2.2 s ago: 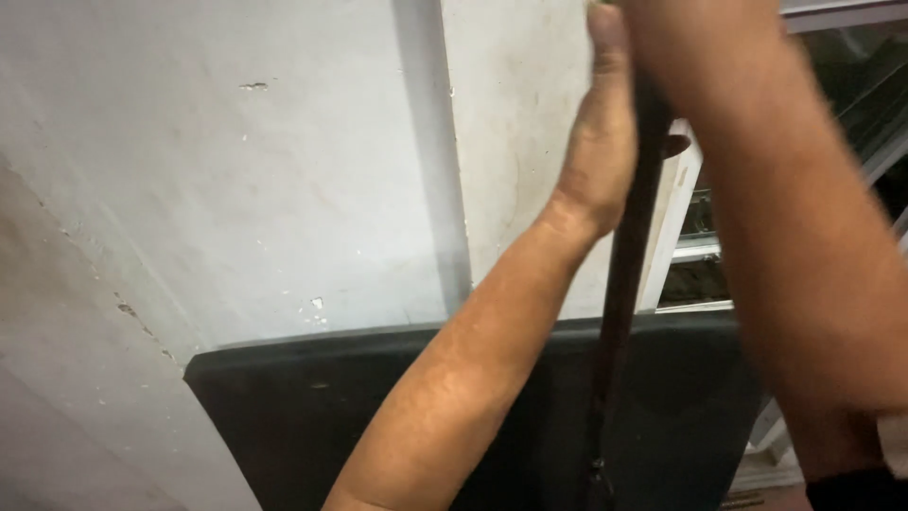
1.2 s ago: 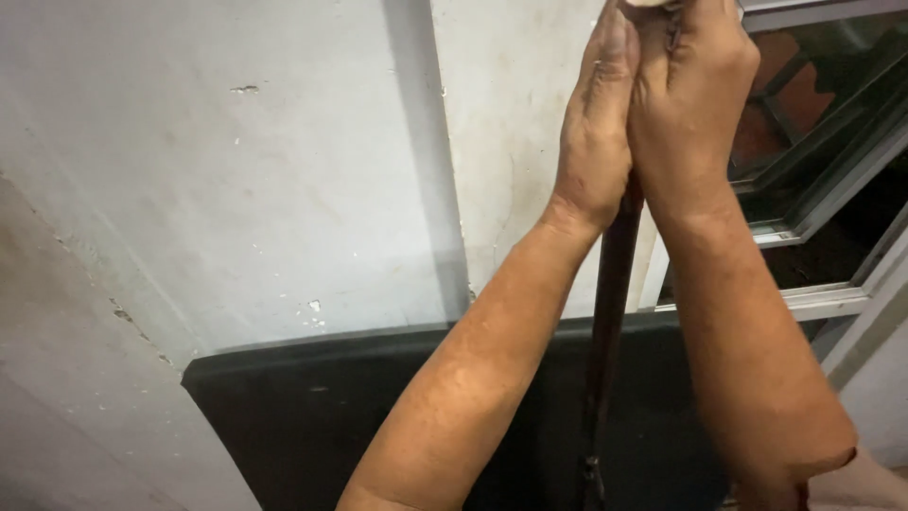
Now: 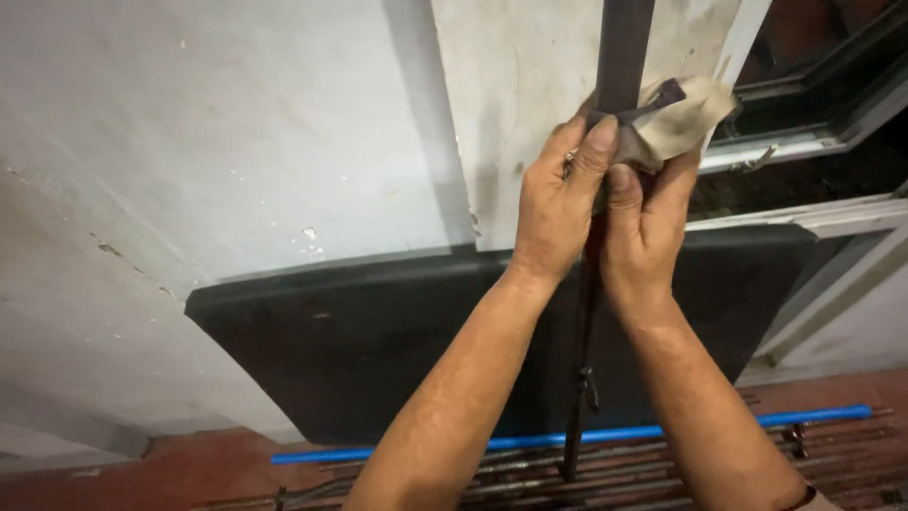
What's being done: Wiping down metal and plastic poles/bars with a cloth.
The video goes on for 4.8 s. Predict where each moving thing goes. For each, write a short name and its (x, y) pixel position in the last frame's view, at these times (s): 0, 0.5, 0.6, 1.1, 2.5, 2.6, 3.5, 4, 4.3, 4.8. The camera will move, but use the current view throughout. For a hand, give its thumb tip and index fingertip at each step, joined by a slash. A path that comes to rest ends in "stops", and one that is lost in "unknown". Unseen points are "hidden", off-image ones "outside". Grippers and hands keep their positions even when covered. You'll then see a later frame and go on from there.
long dark metal pulldown bar: (587, 305) (589, 287) (589, 286) (601, 291) (584, 283) (583, 283) (594, 284) (590, 284) (577, 289) (540, 269)
red, navy and beige cloth: (660, 125) (613, 177) (622, 210) (616, 265) (619, 262) (600, 243) (606, 226) (586, 259) (587, 250) (569, 307)
left hand: (603, 130)/(613, 100) (561, 163)/(581, 129) (570, 183)/(585, 150) (633, 265)/(621, 232) (589, 254)/(585, 235) (584, 258)/(579, 230) (597, 282)/(592, 257) (585, 295)/(587, 279) (574, 294)/(580, 273) (558, 230)/(531, 211)
right hand: (620, 167)/(673, 117) (587, 208)/(617, 175) (588, 232)/(619, 196) (591, 290)/(613, 266) (609, 278)/(611, 260) (592, 273)/(595, 252) (578, 241)/(612, 227) (600, 230)/(591, 237) (610, 226)/(590, 244) (562, 302)/(548, 303)

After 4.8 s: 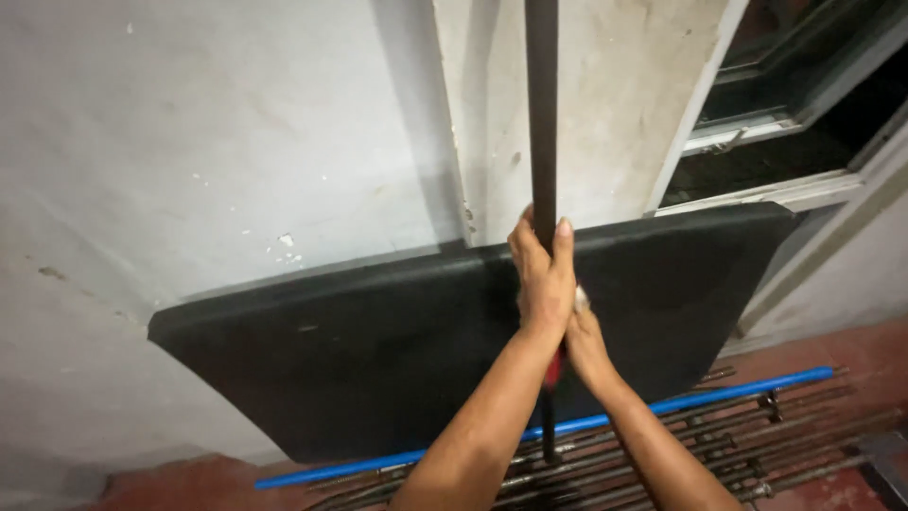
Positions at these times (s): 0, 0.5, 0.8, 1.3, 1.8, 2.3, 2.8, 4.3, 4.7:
long dark metal pulldown bar: (546, 270) (546, 236) (554, 228) (560, 222) (565, 215) (553, 232) (543, 237) (559, 170) (550, 161)
red, navy and beige cloth: (575, 305) (574, 280) (576, 273) (577, 262) (604, 119) (556, 55) (544, 101) outside outside
left hand: (570, 231)/(537, 212) (566, 213)/(549, 218) (579, 203)/(570, 216) (573, 186)/(574, 202) (575, 181)/(558, 170) (547, 189)/(547, 183) (540, 202)/(544, 192) (567, 109)/(544, 75) (521, 124)/(547, 89)
right hand: (568, 301)/(552, 303) (562, 287)/(545, 279) (565, 276)/(566, 249) (567, 261)/(572, 232) (586, 146)/(613, 106) (557, 94)/(566, 42) (548, 125)/(555, 78) outside outside

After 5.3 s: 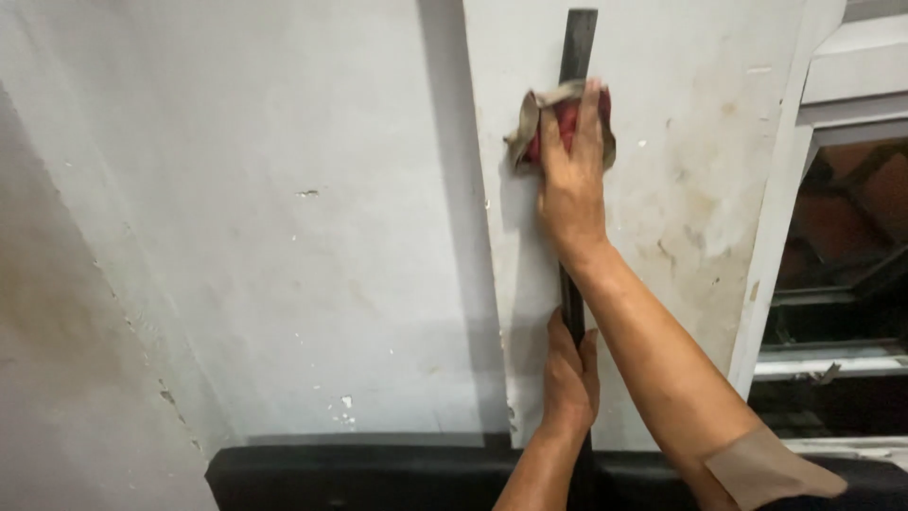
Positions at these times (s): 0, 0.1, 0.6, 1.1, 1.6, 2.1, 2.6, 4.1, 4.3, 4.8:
long dark metal pulldown bar: (575, 326) (574, 322) (574, 319) (569, 313) (567, 336) (570, 356) (573, 396) (563, 412) (567, 413) (574, 427)
red, navy and beige cloth: (559, 128) (559, 117) (557, 93) (546, 100) (543, 95) (533, 167) (553, 229) (561, 341) (566, 370) (569, 390)
left hand: (590, 330)/(563, 302) (590, 329)/(563, 302) (590, 328)/(561, 302) (593, 269)/(548, 230) (588, 218)/(550, 172) (532, 269)/(529, 248) (584, 255)/(534, 218) (576, 362)/(543, 334) (578, 386)/(551, 359) (555, 385)/(548, 373)
right hand: (562, 146)/(544, 96) (557, 131)/(543, 90) (537, 98)/(536, 58) (535, 104)/(531, 62) (531, 106)/(532, 59) (539, 187)/(531, 151) (538, 257)/(555, 220) (547, 373)/(561, 346) (547, 398)/(560, 369) (589, 414)/(595, 369)

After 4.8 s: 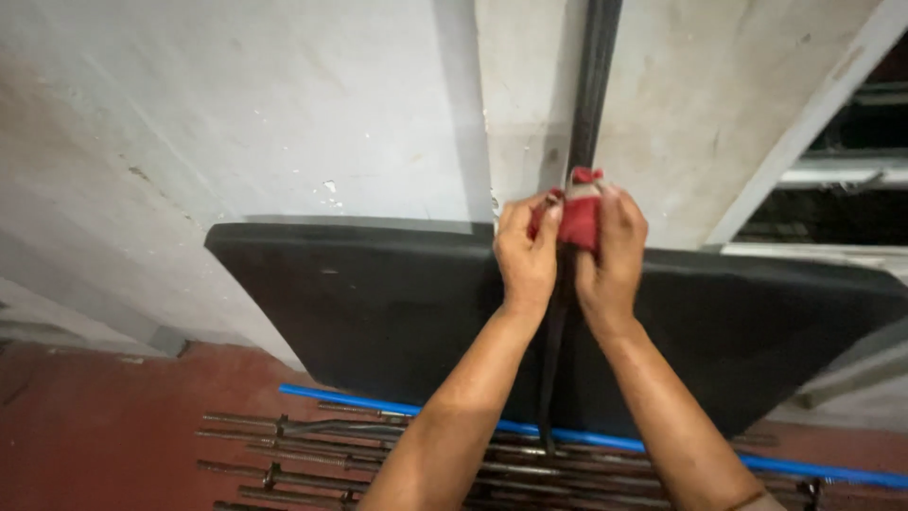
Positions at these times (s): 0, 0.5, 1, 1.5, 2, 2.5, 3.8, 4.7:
long dark metal pulldown bar: (569, 255) (569, 267) (563, 257) (564, 259) (562, 262) (563, 254) (519, 258) (565, 272)
red, navy and beige cloth: (572, 216) (579, 242) (562, 268) (566, 259) (563, 243) (550, 272) (554, 294) (607, 266)
left hand: (556, 210)/(550, 195) (589, 246)/(557, 212) (560, 247)/(547, 223) (551, 231)/(548, 239) (537, 222)/(529, 220) (600, 236)/(556, 199) (541, 224)/(534, 243) (587, 287)/(570, 260)
right hand: (589, 243)/(608, 192) (558, 274)/(575, 257) (569, 289)/(578, 256) (569, 270)/(578, 237) (564, 262)/(590, 219) (549, 280)/(557, 264) (545, 302)/(545, 282) (594, 277)/(599, 257)

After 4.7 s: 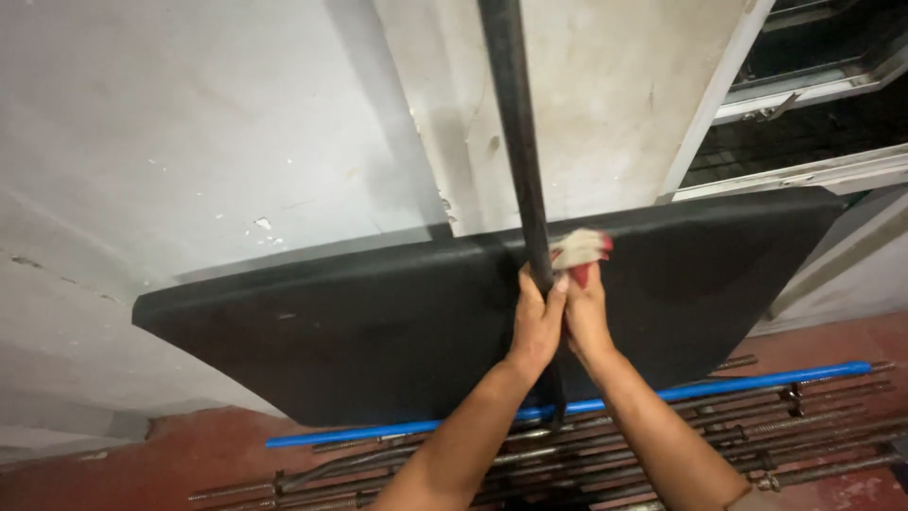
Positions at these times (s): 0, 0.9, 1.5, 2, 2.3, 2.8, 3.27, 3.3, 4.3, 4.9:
long dark metal pulldown bar: (539, 270) (511, 291) (490, 324) (522, 352) (551, 341) (549, 312) (545, 290) (545, 290) (542, 266) (544, 254)
red, navy and beige cloth: (580, 253) (562, 369) (562, 329) (631, 302) (616, 299) (577, 266) (531, 276) (532, 276) (521, 251) (496, 343)
left hand: (566, 281)/(541, 256) (536, 288)/(524, 286) (494, 308)/(487, 305) (492, 346)/(505, 336) (516, 337)/(546, 332) (534, 336)/(555, 356) (535, 306)/(531, 277) (535, 308)/(531, 280) (554, 312)/(538, 274) (537, 316)/(543, 292)
right hand: (569, 267)/(570, 246) (551, 348)/(538, 340) (553, 324)/(553, 319) (609, 299)/(633, 282) (590, 306)/(626, 278) (561, 273)/(584, 246) (511, 280)/(523, 252) (511, 281)/(523, 252) (513, 279)/(581, 191) (528, 304)/(523, 285)

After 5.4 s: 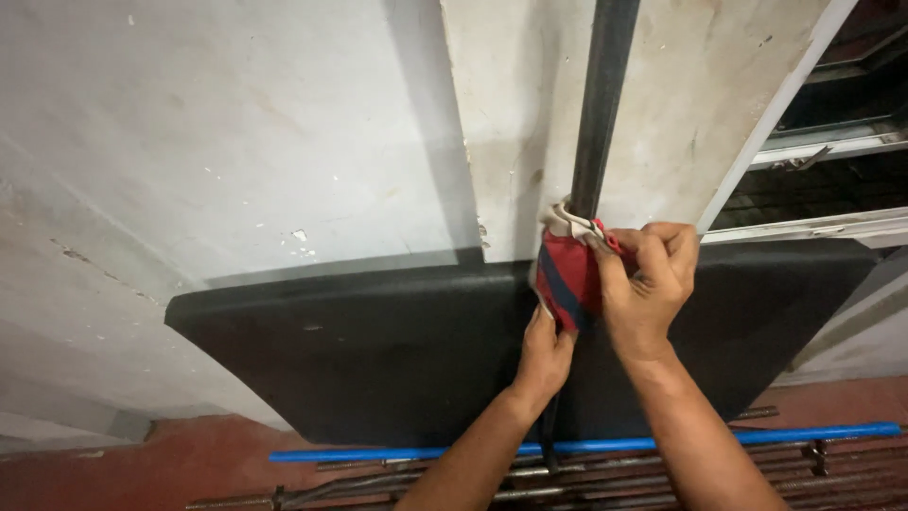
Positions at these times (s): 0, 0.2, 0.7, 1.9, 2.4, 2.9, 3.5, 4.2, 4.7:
long dark metal pulldown bar: (573, 277) (580, 273) (575, 268) (598, 264) (611, 259) (627, 262) (617, 261) (638, 249) (647, 233)
red, navy and beige cloth: (570, 270) (569, 268) (567, 262) hidden (663, 196) (631, 170) (615, 207) (693, 188) (776, 193)
left hand: (574, 323)/(565, 283) (579, 324)/(574, 296) (586, 321)/(577, 293) (615, 236)/(605, 201) (603, 237)/(619, 213) (596, 247)/(622, 245) (602, 274)/(611, 220) (708, 199)/(667, 164) (682, 192)/(660, 169)
right hand: (602, 241)/(617, 241) (617, 225)/(630, 226) (556, 271)/(590, 237) (621, 286)/(591, 267) (735, 199)/(741, 114) (658, 122)/(658, 80) (602, 171)/(649, 126) (653, 201)/(641, 186) (764, 162)/(747, 153)

